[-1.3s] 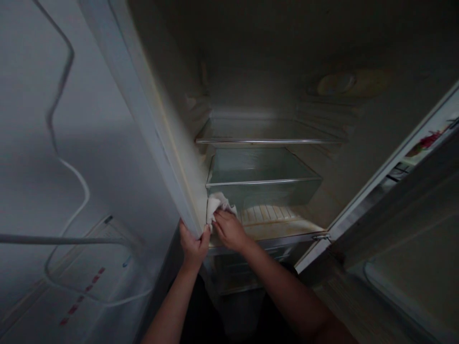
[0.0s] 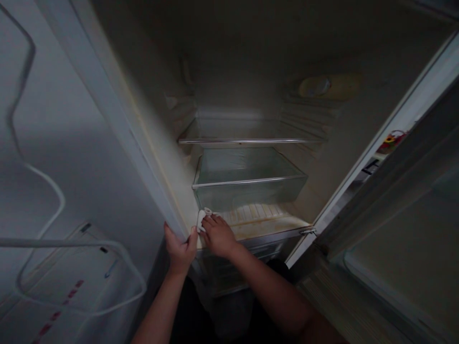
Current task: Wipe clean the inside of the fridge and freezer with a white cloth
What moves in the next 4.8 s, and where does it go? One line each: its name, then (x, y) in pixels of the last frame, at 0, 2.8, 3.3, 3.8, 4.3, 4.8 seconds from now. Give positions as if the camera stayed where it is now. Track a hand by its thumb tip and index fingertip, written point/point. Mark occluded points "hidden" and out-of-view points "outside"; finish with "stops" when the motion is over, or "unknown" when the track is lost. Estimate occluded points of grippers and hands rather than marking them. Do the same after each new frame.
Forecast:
white cloth: (204, 221) hidden (257, 285) (239, 310) (245, 309) (250, 303)
clear plastic crisper drawer: (247, 180) hidden (256, 216) stops
left hand: (196, 229)/(167, 220) (199, 264)/(175, 248) (218, 286)/(220, 276) (243, 302)/(241, 299) (238, 312)/(238, 306) (241, 318)/(237, 323)

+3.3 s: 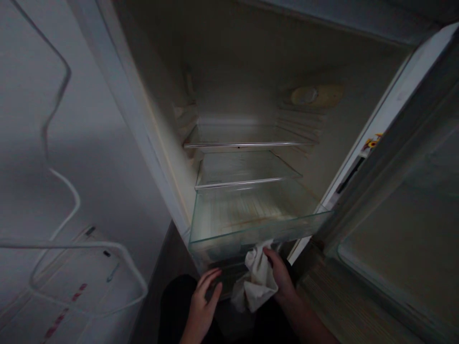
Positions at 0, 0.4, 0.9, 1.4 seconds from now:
white cloth: (257, 277) (241, 303) (246, 300) (251, 295)
left hand: (220, 281)/(221, 272) (244, 295)/(243, 293) (240, 303)/(239, 300) (242, 308)/(239, 314)

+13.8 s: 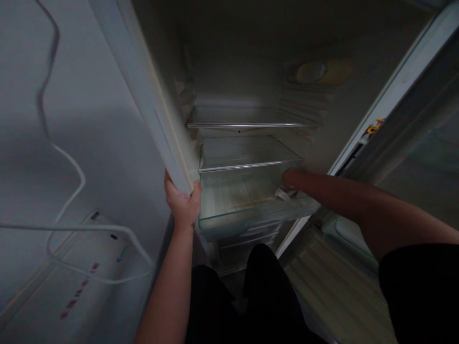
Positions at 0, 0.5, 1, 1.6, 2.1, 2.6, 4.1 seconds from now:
white cloth: hidden (234, 219) (220, 236) (303, 211) (239, 226) (235, 211) (245, 257)
clear plastic crisper drawer: (255, 198) (255, 198) (255, 198) (255, 198) (259, 194) (254, 179) (253, 164)

